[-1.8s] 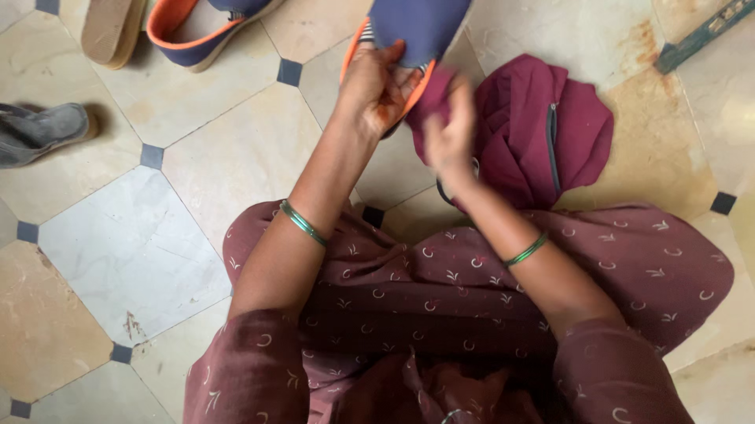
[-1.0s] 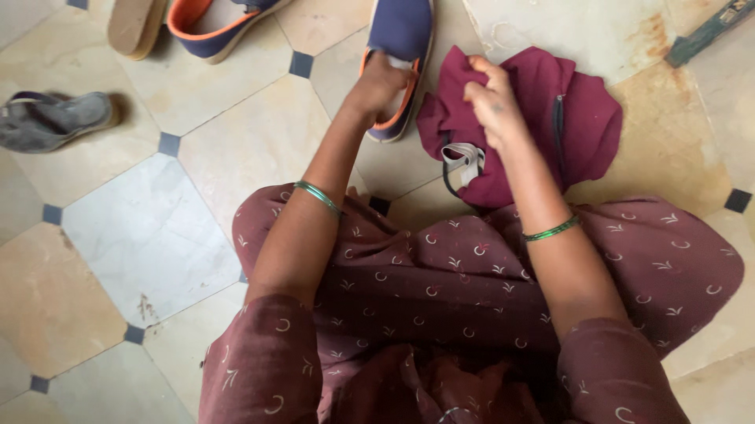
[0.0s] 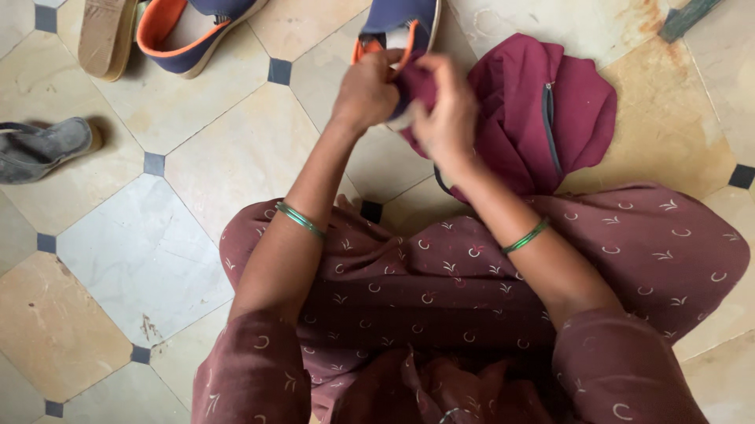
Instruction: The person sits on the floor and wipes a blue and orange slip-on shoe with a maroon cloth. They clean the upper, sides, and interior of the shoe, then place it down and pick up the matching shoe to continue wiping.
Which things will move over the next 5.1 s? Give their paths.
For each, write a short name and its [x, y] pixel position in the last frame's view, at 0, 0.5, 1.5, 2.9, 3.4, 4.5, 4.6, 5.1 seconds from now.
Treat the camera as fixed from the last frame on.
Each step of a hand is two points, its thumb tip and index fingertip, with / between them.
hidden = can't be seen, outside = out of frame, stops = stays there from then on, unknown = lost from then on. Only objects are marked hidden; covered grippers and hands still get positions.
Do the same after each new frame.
blue and orange slip-on shoe: [396, 35] [398, 47] [386, 43] [368, 46] [372, 73] [390, 102] [388, 100] [393, 93]
maroon cloth with zipper: [526, 115] [519, 119] [516, 118] [514, 117] [519, 115] [515, 122] stops
left hand: [387, 89]/[409, 57] [393, 99]/[416, 67] [386, 93]/[407, 57] [393, 95]/[406, 98] [432, 62]/[430, 51] [393, 26]/[415, 23] [384, 26]/[403, 15] [409, 66]/[398, 66]
right hand: [422, 100]/[425, 67] [426, 99]/[426, 73] [423, 102]/[413, 86] [474, 77]/[458, 53] [457, 68]/[462, 35] [415, 103]/[406, 90] [405, 112]/[395, 104] [414, 107]/[405, 95]

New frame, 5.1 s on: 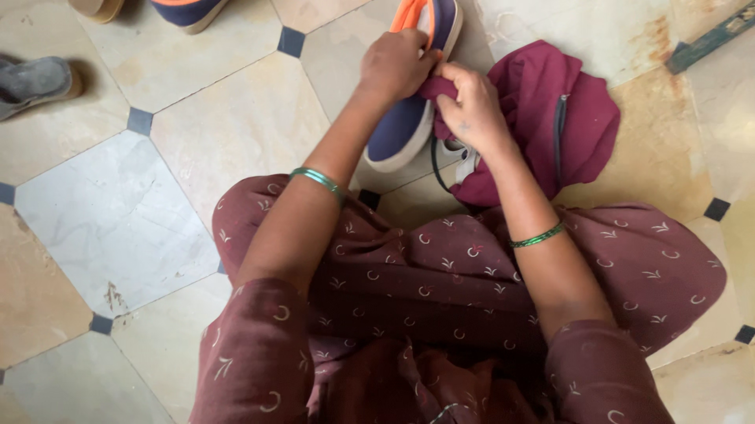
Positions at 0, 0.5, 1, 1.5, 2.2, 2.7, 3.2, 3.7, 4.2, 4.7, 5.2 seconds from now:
left hand: [434, 55]/[421, 54] [434, 58]/[423, 60] [434, 67]/[427, 72] [426, 93]/[455, 63] [416, 76]/[442, 57] [422, 72]/[441, 53] [427, 72]/[442, 52] [428, 68]/[439, 48] [419, 59]/[425, 41] [419, 58]/[424, 38] [423, 121]/[418, 88]
right hand: [439, 96]/[431, 83] [473, 75]/[459, 47] [476, 64]/[479, 44] [520, 45]/[525, 29] [453, 81]/[449, 73] [461, 72]/[463, 58] [462, 72]/[465, 53] [457, 79]/[457, 60] [447, 100]/[450, 86] [444, 118]/[438, 94] [472, 139]/[460, 128]

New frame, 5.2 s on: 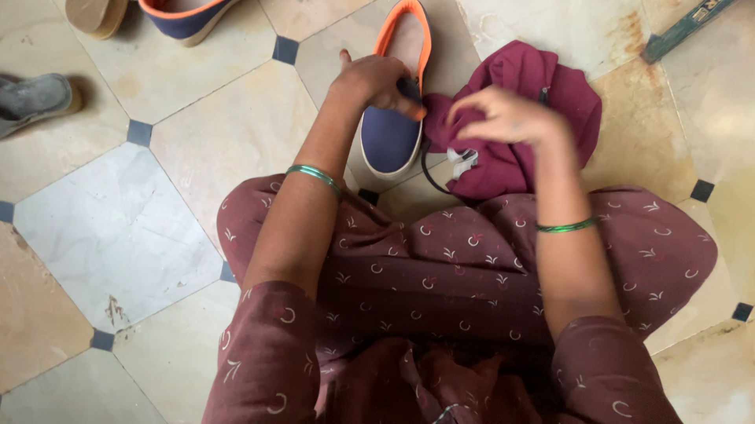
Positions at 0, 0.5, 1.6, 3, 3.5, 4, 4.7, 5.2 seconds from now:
blue and orange slip-on shoe: [396, 90] [381, 66] [386, 73] [407, 66] stops
maroon cloth with zipper: [519, 118] [523, 118] [534, 113] [537, 116] [542, 117] stops
left hand: [413, 120]/[407, 88] [382, 55]/[390, 37] [388, 52]/[388, 48] [405, 83]/[400, 55] [402, 82]/[397, 48] [404, 82]/[402, 43] [403, 81]/[402, 42] [398, 79]/[401, 43]
right hand: [462, 136]/[450, 125] [539, 60]/[560, 41] [446, 85]/[441, 59] [474, 59]/[481, 35] [483, 65]/[489, 33] [461, 81]/[470, 40] [455, 65]/[453, 17] [459, 80]/[455, 43]

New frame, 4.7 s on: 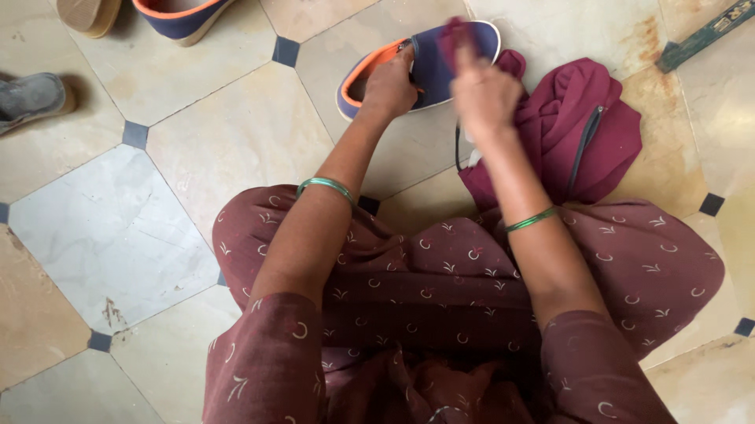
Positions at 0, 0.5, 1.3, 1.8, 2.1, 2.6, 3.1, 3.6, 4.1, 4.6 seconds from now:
blue and orange slip-on shoe: [419, 71] [416, 67] [428, 63] [420, 62] [419, 54] [432, 56] [423, 42] [418, 52] [422, 47] [421, 43]
left hand: [413, 87]/[414, 48] [408, 85]/[412, 49] [428, 75]/[417, 47] [399, 91]/[417, 79] [409, 88]/[417, 78] [423, 77]/[441, 77] [408, 69]/[420, 64] [409, 74]/[421, 65] [399, 99]/[385, 98] [388, 107]/[400, 101]
right hand: [467, 74]/[467, 27] [471, 89]/[469, 52] [458, 80]/[445, 39] [460, 89]/[475, 51] [438, 99]/[440, 76] [453, 75]/[454, 56] [419, 111]/[427, 106] [417, 134]/[428, 125] [458, 88]/[468, 64] [430, 139]/[414, 126]

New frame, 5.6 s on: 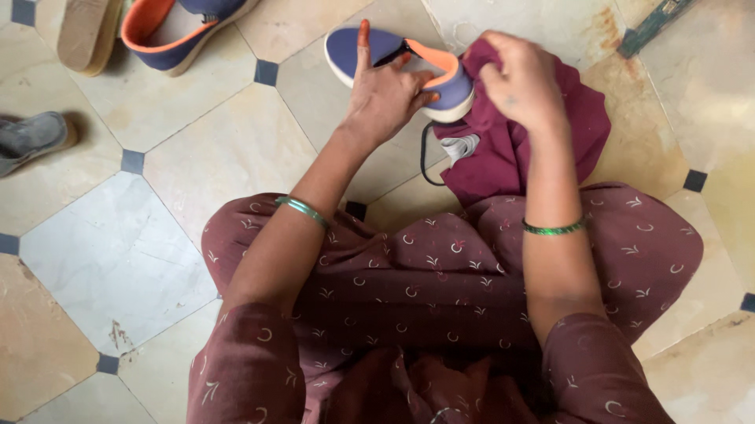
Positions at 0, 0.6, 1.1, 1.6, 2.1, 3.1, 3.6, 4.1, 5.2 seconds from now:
blue and orange slip-on shoe: [401, 71] [411, 96] [414, 87] [407, 86] [409, 83] [405, 96] [392, 96] [386, 100] [380, 105]
left hand: [439, 94]/[435, 72] [419, 46]/[434, 64] [411, 36]/[416, 69] [401, 27]/[416, 53] [416, 47]/[425, 61] [410, 81]/[436, 41] [395, 73]/[412, 51] [393, 115]/[400, 51] [387, 100]/[414, 80]
right hand: [489, 66]/[479, 40] [445, 72]/[441, 47] [472, 53]/[459, 37] [441, 84]/[431, 69] [447, 102]/[422, 89] [452, 66]/[432, 48] [424, 78]/[413, 66] [414, 101]/[406, 85] [441, 68]/[430, 52]

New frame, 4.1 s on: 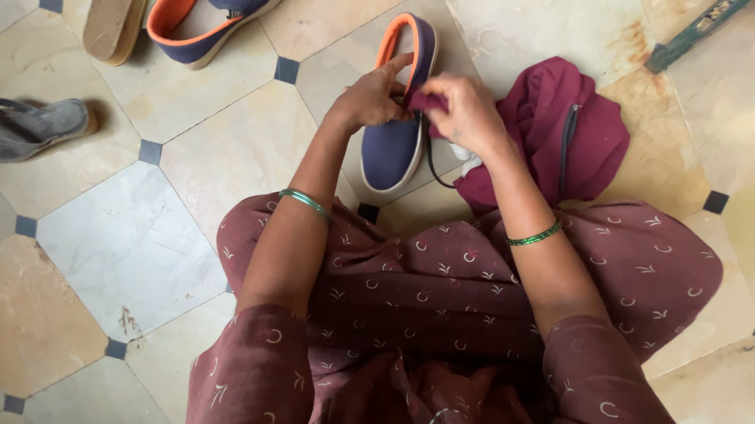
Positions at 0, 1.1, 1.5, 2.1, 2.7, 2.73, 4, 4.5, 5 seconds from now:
blue and orange slip-on shoe: [399, 104] [392, 108] [398, 109] [393, 105] [391, 104] [394, 101] [415, 94] [394, 84] [385, 90]
left hand: [406, 119]/[414, 54] [400, 104]/[427, 84] [405, 108]/[439, 86] [396, 97]/[425, 75] [408, 98]/[395, 93] [408, 92]/[397, 88] [416, 65]/[419, 73] [390, 47]/[390, 57] [405, 86]/[397, 75]
right hand: [428, 106]/[420, 90] [456, 73]/[445, 57] [463, 54]/[463, 49] [444, 82]/[433, 69] [468, 53]/[462, 33] [469, 50]/[465, 29] [427, 85]/[425, 75] [427, 148]/[415, 137] [447, 123]/[435, 114]

